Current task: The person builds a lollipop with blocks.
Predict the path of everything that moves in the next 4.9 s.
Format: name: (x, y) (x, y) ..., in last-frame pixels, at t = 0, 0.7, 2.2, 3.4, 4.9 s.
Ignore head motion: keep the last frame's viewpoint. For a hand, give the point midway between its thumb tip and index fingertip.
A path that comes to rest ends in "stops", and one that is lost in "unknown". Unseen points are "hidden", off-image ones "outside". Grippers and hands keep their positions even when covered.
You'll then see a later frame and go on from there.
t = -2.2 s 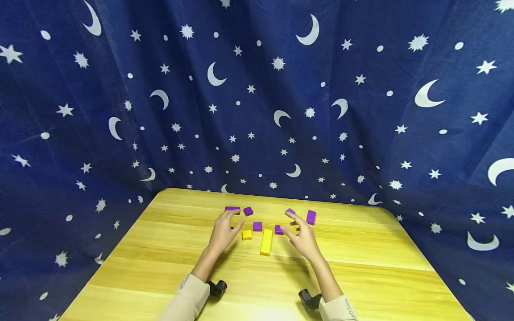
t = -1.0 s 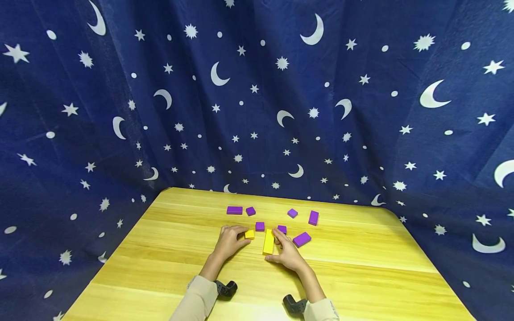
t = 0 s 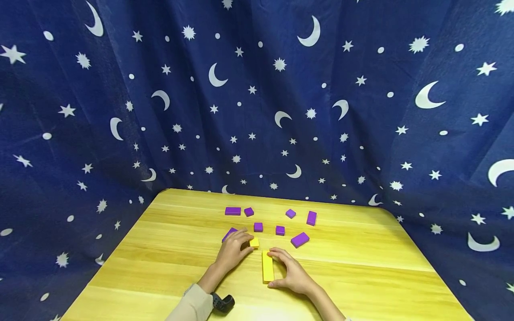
small yellow square block: (254, 243) (261, 242) (266, 246) stops
left hand: (259, 246) (266, 244) (268, 246) (270, 247) (234, 236)

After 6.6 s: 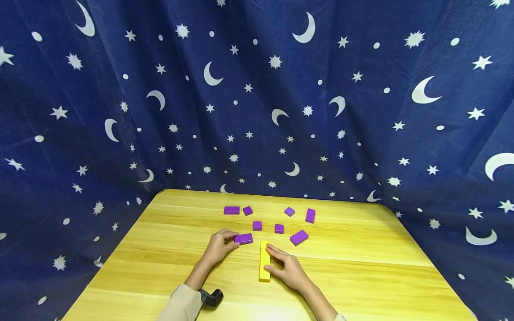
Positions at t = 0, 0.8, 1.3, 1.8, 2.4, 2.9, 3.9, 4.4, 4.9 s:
purple rectangular block: (243, 239) (264, 237) stops
small purple square block: (257, 226) (257, 226) (257, 226) (257, 226) (257, 226) (257, 226) (257, 226) (258, 225) (268, 228)
left hand: (244, 241) (265, 238) (265, 238) (265, 238) (265, 238) (265, 238) (257, 224) (261, 225) (271, 228)

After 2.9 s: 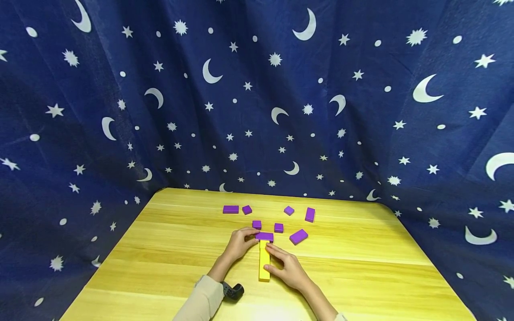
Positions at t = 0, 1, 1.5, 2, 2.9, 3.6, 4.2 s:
small purple square block: (257, 225) (257, 225) (257, 224) (268, 227) stops
left hand: (264, 237) (257, 223) (261, 225) (271, 227) (272, 229) (258, 211) (253, 210)

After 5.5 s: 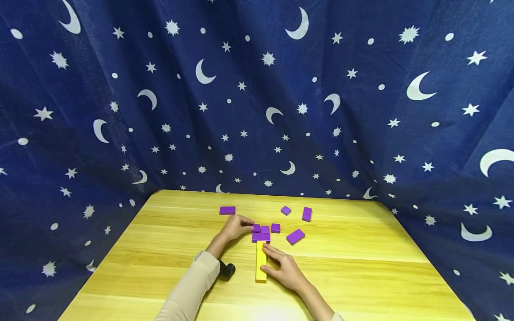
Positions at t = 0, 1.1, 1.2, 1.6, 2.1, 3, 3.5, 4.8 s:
purple rectangular block: (227, 210) (227, 210) (227, 210) (228, 210) (233, 214) (238, 229) stops
left hand: (259, 228) (233, 206) (231, 207) (230, 211) (235, 216) (241, 232) stops

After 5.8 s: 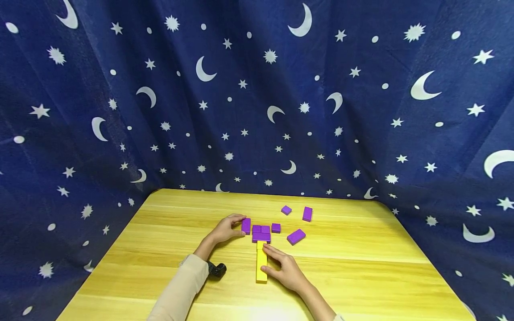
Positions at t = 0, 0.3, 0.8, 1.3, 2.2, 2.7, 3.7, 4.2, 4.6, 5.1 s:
small purple square block: (276, 228) (276, 228) (276, 228) (276, 228) (276, 228) (276, 228) (276, 228) (276, 227) (275, 223) (261, 218)

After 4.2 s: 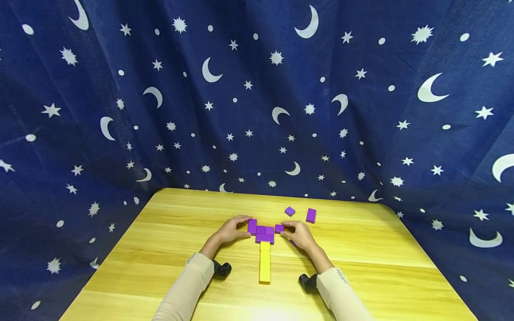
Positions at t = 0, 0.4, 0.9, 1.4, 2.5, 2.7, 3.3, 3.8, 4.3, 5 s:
small purple square block: (279, 228) (279, 223) (265, 219) (261, 222) stops
small purple square block: (290, 211) (290, 211) (290, 211) (290, 211) (290, 211) (290, 211) (289, 211) (289, 211) (284, 213) (270, 221)
right hand: (287, 231) (285, 225) (272, 219) (268, 223) (279, 216) (288, 211) (298, 212) (298, 213) (293, 214) (279, 223)

